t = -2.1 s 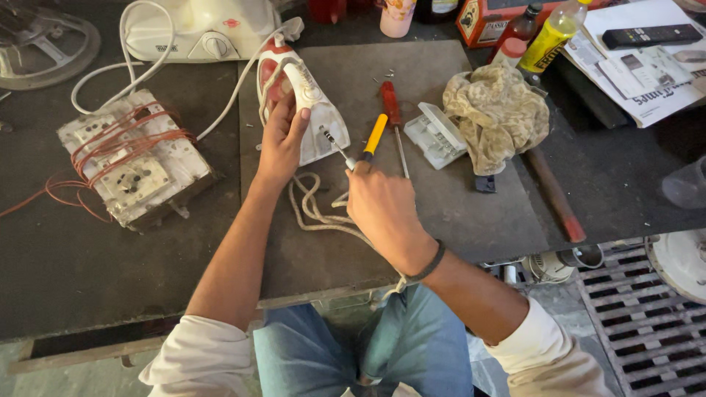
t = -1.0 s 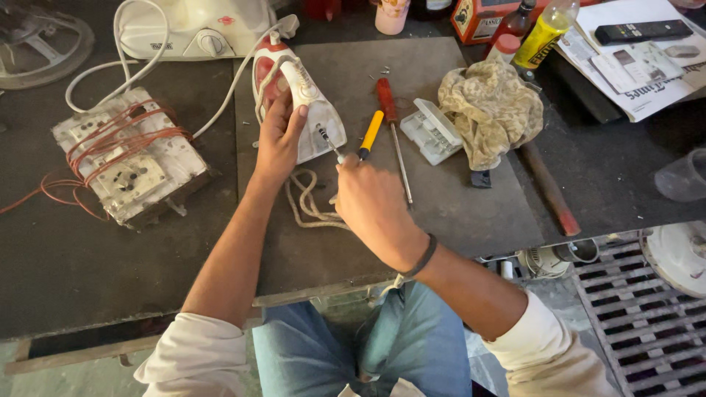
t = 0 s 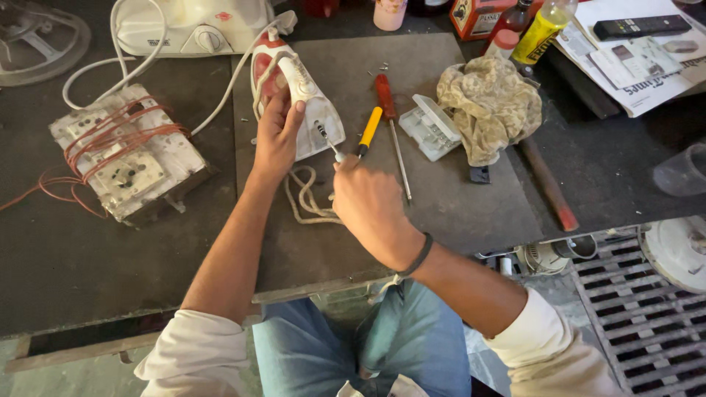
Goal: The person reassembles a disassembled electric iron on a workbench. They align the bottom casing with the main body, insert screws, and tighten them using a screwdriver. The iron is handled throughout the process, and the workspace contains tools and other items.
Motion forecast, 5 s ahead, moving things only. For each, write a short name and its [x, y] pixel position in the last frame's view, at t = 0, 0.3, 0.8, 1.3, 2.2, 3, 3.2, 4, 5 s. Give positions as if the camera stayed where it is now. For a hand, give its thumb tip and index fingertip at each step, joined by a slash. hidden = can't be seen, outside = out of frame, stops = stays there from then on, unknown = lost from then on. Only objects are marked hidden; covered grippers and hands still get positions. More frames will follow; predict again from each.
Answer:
green-handled screwdriver: [340, 159] [345, 155] [352, 155] [344, 160] [355, 145] [339, 162] [336, 163] [339, 154] [340, 167]
right hand: [338, 170]/[352, 178] [346, 155]/[345, 177] [347, 163]/[349, 150] [341, 170]/[356, 171] [359, 159]/[366, 149] [343, 160]/[337, 177] [337, 160]/[324, 171] [348, 166]/[352, 163] [328, 180]/[320, 175]

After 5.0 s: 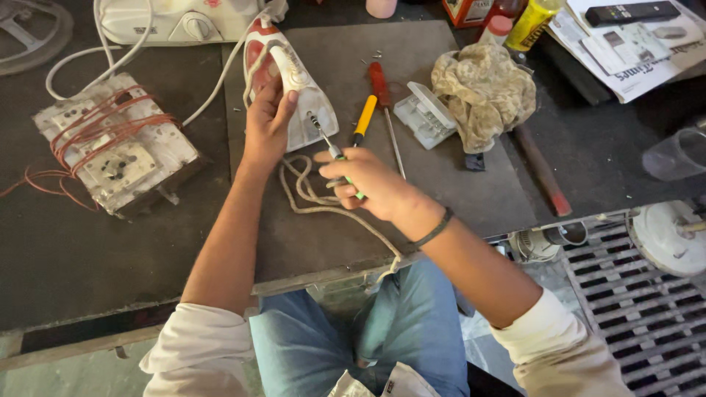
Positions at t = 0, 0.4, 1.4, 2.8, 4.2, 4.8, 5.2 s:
right hand: [325, 167]/[317, 163] [344, 165]/[346, 136] [335, 157]/[349, 154] [340, 159]/[350, 153] [347, 165]/[351, 146] [355, 151]/[338, 161] [343, 170]/[347, 146]

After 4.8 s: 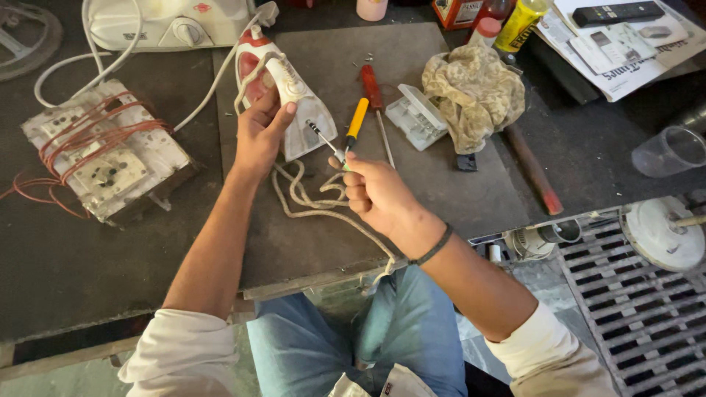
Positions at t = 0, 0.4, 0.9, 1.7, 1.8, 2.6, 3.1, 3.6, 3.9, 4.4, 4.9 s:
right hand: [348, 155]/[332, 166] [337, 174]/[340, 151] [333, 165]/[344, 167] [337, 178]/[334, 158] [342, 167]/[345, 146] [343, 153]/[330, 166] [342, 164]/[345, 147] [353, 147]/[343, 161] [344, 167]/[346, 155] [338, 164]/[350, 166] [341, 156]/[332, 166]

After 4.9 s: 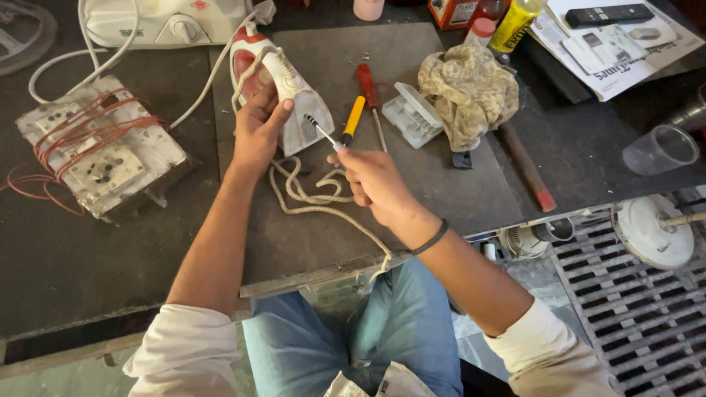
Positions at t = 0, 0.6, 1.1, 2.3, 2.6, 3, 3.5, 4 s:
green-handled screwdriver: [340, 149] [332, 154] [337, 151] [339, 152] [336, 153] [339, 152] [359, 160] [364, 104]
left hand: [289, 101]/[288, 78] [290, 105]/[287, 80] [291, 105]/[286, 80] [294, 105]/[289, 80] [292, 107]/[287, 78] [292, 108]/[286, 80] [289, 109]/[281, 76] [257, 110]/[259, 79]
right hand: [340, 155]/[331, 164] [332, 166]/[344, 164] [343, 152]/[336, 167] [342, 152]/[339, 169] [336, 157]/[327, 172] [338, 162]/[344, 161] [359, 167]/[358, 167] [358, 115]/[357, 113]

